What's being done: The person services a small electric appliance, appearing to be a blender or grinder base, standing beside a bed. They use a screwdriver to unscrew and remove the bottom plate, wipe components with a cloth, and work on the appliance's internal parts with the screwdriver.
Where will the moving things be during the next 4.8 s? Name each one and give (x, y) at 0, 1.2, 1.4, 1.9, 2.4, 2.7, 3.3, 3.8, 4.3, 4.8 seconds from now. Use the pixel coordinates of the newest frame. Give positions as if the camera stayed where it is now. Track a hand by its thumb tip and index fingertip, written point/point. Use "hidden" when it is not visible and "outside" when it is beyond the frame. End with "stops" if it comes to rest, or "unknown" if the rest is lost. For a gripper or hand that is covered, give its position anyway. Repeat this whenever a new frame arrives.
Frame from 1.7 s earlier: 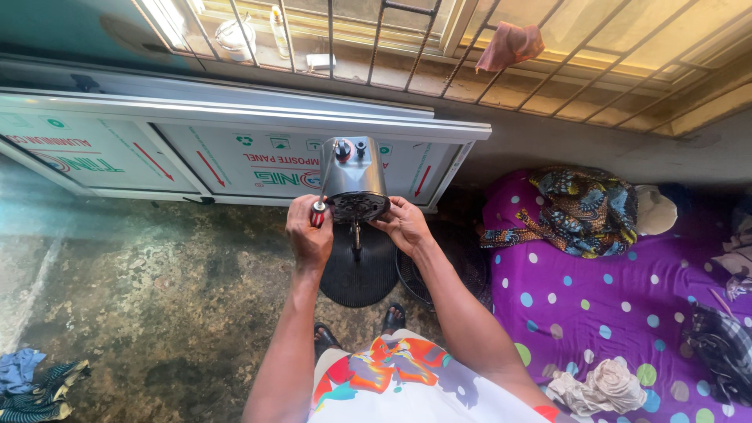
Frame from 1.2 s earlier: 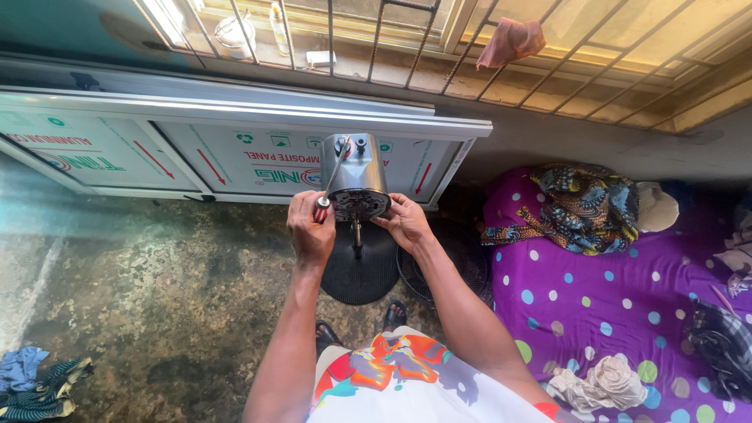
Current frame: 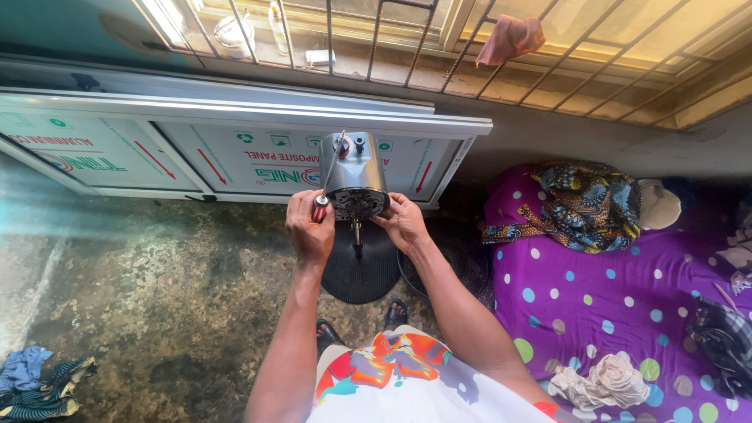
screwdriver with red and white handle: (325, 187) (324, 184) (324, 185) (325, 180) (325, 179) (326, 179) (332, 180) (325, 184) (352, 267) (357, 265)
left hand: (329, 203)/(321, 191) (329, 204)/(320, 194) (328, 205)/(320, 195) (328, 200)/(321, 193) (329, 200)/(321, 192) (329, 201)/(322, 192) (334, 201)/(326, 190) (333, 206)/(320, 196) (358, 294)/(355, 275) (364, 291)/(361, 273)
right hand: (387, 195)/(386, 194) (385, 195)/(383, 194) (385, 195)/(381, 194) (386, 194)/(382, 193) (386, 193)/(372, 191) (383, 192)/(369, 192) (386, 196)/(374, 196) stops

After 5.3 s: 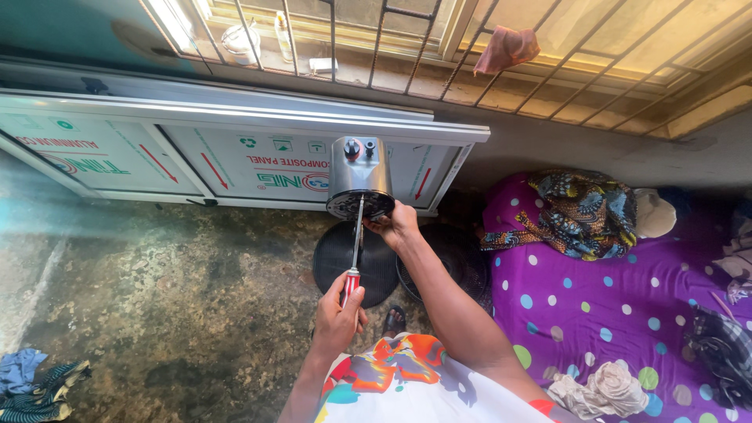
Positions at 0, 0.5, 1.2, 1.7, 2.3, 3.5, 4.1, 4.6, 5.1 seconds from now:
screwdriver with red and white handle: (355, 266) (355, 263) (352, 262) (350, 259) (349, 257) (343, 257) stops
left hand: (360, 288)/(358, 271) (360, 286)/(359, 269) (343, 287)/(351, 272) (338, 284)/(343, 271) (343, 289)/(335, 271) (338, 285)/(319, 270) (330, 284)/(322, 271) (339, 286)/(316, 268) (341, 293)/(322, 273)

